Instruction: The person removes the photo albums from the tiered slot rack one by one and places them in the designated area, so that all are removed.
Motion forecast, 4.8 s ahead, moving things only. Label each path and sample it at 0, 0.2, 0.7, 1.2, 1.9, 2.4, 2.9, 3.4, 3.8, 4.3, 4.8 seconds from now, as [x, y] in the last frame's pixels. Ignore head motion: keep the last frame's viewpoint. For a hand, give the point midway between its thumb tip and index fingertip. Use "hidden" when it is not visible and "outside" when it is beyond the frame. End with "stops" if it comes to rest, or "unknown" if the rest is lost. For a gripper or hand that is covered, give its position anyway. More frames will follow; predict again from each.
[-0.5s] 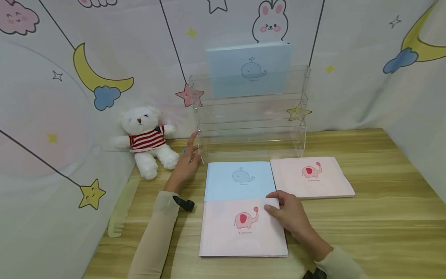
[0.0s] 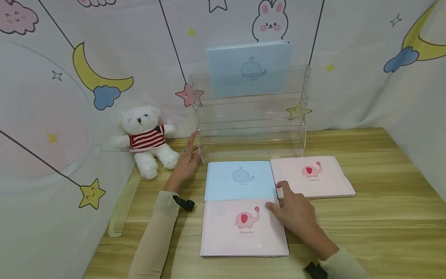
right hand: [268, 195] [272, 196] [272, 186] [275, 163] [278, 121] [280, 103] [282, 88] [283, 74] [279, 64] [276, 56] [271, 51]

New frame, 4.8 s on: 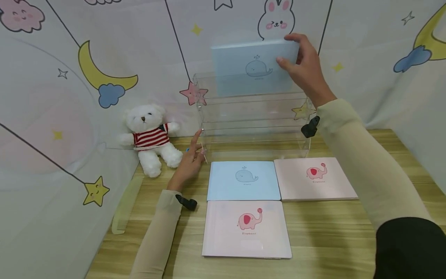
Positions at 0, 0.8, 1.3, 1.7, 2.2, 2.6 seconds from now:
blue whale photo album: [255, 68] [254, 68] [254, 69] [254, 65] [262, 44] [267, 42]
right hand: [276, 49] [275, 51] [275, 49] [277, 43] [289, 21] [298, 17]

